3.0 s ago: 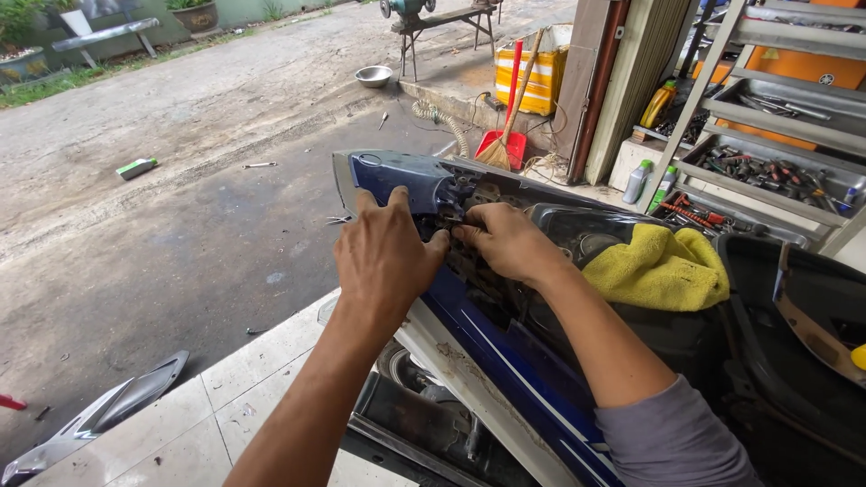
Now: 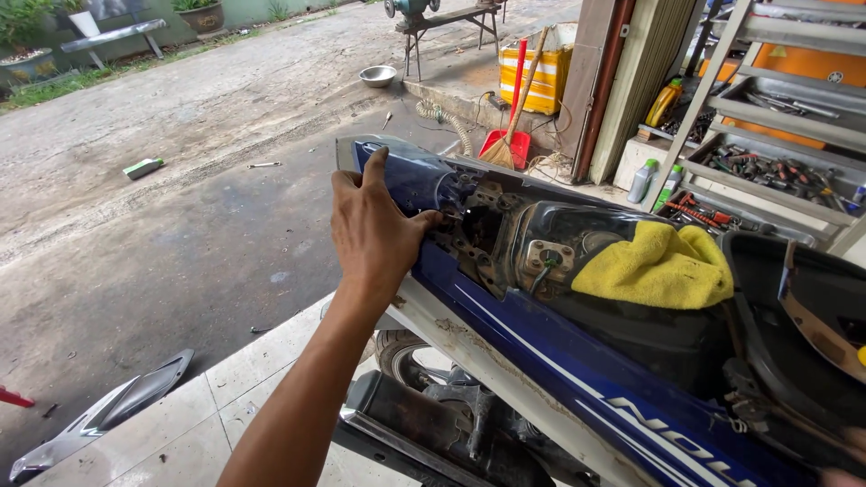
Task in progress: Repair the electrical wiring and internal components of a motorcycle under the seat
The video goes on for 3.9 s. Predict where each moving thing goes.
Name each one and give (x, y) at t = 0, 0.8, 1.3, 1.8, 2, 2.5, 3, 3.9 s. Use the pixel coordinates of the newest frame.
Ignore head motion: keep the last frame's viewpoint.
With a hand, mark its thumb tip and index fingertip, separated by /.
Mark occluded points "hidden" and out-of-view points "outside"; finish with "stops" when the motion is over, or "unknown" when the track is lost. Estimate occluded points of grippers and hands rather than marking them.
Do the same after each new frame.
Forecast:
left hand: (438, 215)/(384, 150) (445, 216)/(399, 148) (434, 211)/(397, 148) (423, 215)/(391, 148) (428, 214)/(395, 149) (435, 213)/(407, 150) (431, 213)/(401, 151) (426, 219)/(396, 168)
right hand: (708, 462)/(727, 417) (457, 225)/(466, 203) (451, 230)/(465, 204) (458, 224)/(467, 201) (458, 223)/(466, 201) (466, 219)/(477, 201) (471, 222)/(474, 200) (468, 231)/(468, 204)

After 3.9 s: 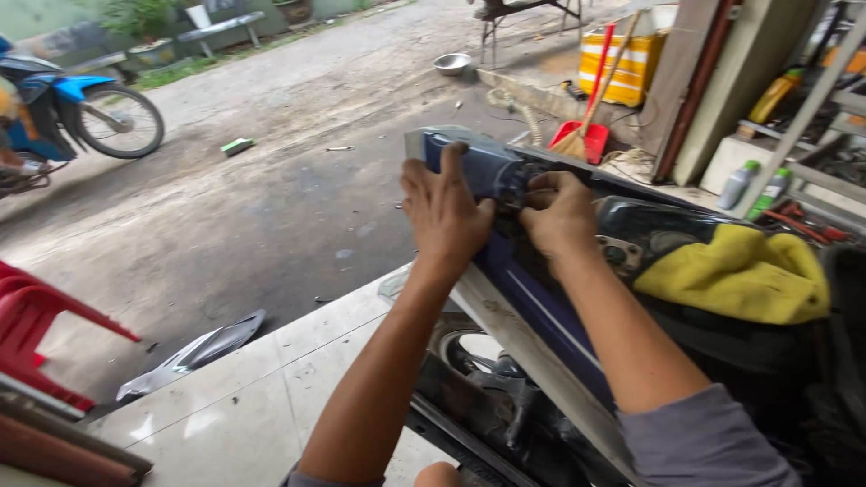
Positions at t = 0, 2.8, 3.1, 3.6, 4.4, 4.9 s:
blue Nouvo side panel: (595, 365) (643, 417) (684, 427) (741, 470) outside (666, 434)
left hand: (485, 203)/(460, 149) outside outside outside outside outside
right hand: (528, 218)/(530, 191) outside outside outside outside outside

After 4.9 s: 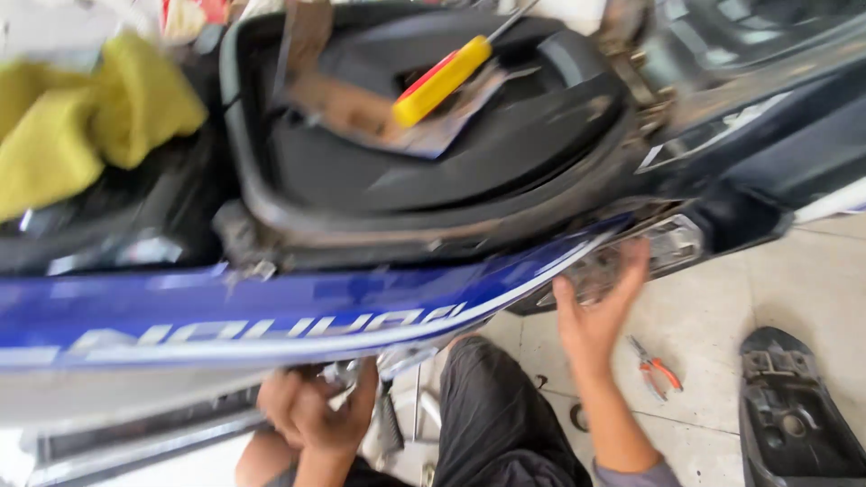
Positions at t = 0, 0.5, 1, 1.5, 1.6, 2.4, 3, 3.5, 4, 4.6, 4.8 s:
blue Nouvo side panel: (176, 322) (349, 273) (348, 274) (212, 303) (185, 302) (194, 329) (185, 322) (166, 312) (169, 312) (174, 310) (157, 307)
left hand: (362, 356)/(333, 387) (391, 345)/(381, 319) (392, 330)/(377, 319) (382, 342)/(320, 320) (381, 354)/(326, 380) (447, 344)/(389, 252) (408, 337)/(344, 237) (380, 355)/(343, 257) (297, 286)/(227, 227) (277, 253)/(236, 251) (283, 258)/(249, 211)
right hand: (557, 277)/(642, 243) (518, 316)/(551, 268) (482, 302)/(528, 268) (514, 298)/(551, 258) (514, 293)/(568, 252) (534, 289)/(571, 252) (550, 306)/(574, 276) (560, 304)/(558, 274) (519, 311)/(537, 289) (511, 297)/(529, 280) (517, 294)/(536, 278)

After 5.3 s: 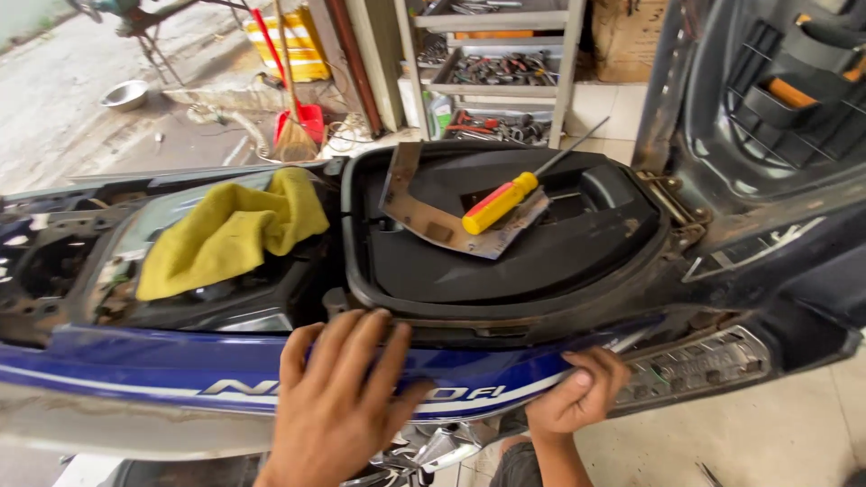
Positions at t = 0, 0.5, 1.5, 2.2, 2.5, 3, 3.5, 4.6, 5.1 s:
blue Nouvo side panel: (257, 376) (264, 378) (257, 380) (287, 385) (347, 385) (496, 381) (523, 364) (499, 370) (478, 362)
left hand: (430, 380)/(401, 323) (423, 430)/(404, 334) (413, 380)/(431, 339) (446, 385)/(467, 352) (463, 369)/(485, 344) (451, 368)/(463, 348) (496, 381)/(521, 375) (589, 363)/(598, 339) (587, 369)/(588, 350)
right hand: (583, 371)/(564, 357) (495, 404)/(509, 347) (462, 434)/(508, 347) (507, 390)/(569, 341) (491, 415)/(525, 357) (579, 405)/(602, 349) (676, 326)/(671, 311) (641, 334)/(646, 316) (668, 336)/(648, 323)

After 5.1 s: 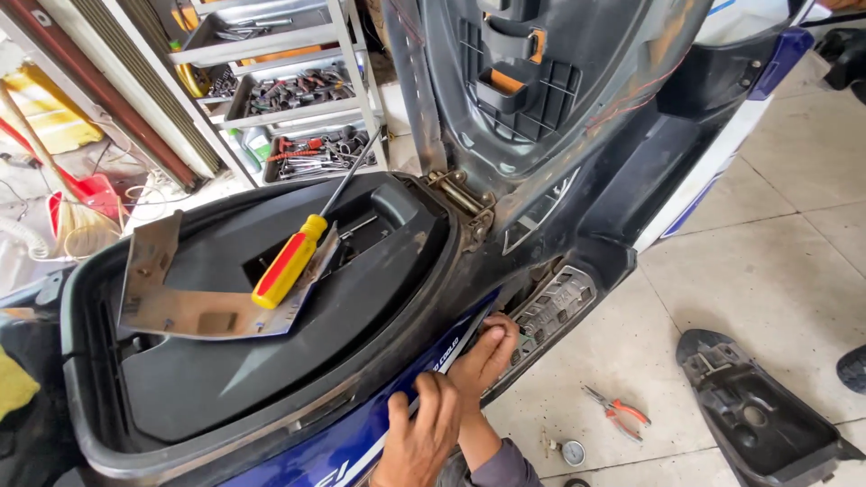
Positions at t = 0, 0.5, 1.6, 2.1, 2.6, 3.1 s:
blue Nouvo side panel: (332, 457) (373, 443) outside outside outside outside
yellow and red screwdriver: (303, 242) (303, 242) (302, 264) (314, 69) outside outside
left hand: (443, 403)/(438, 384) (375, 474)/(349, 442) outside/(255, 483) outside outside outside/(282, 475)
right hand: (499, 338)/(484, 329) (479, 338)/(468, 329) (320, 255)/(288, 250) (309, 148)/(245, 23) unknown

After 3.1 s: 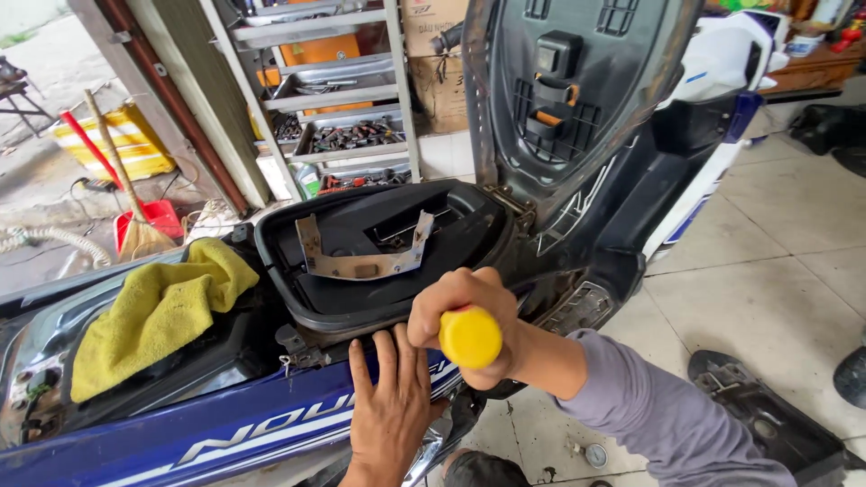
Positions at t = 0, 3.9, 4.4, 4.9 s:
blue Nouvo side panel: (244, 426) hidden hidden (316, 460)
yellow and red screwdriver: (470, 337) (260, 364) (291, 340) (335, 343)
right hand: (456, 342)/(433, 325) (255, 382)/(241, 382) (273, 366)/(265, 364) (322, 345)/(325, 350)

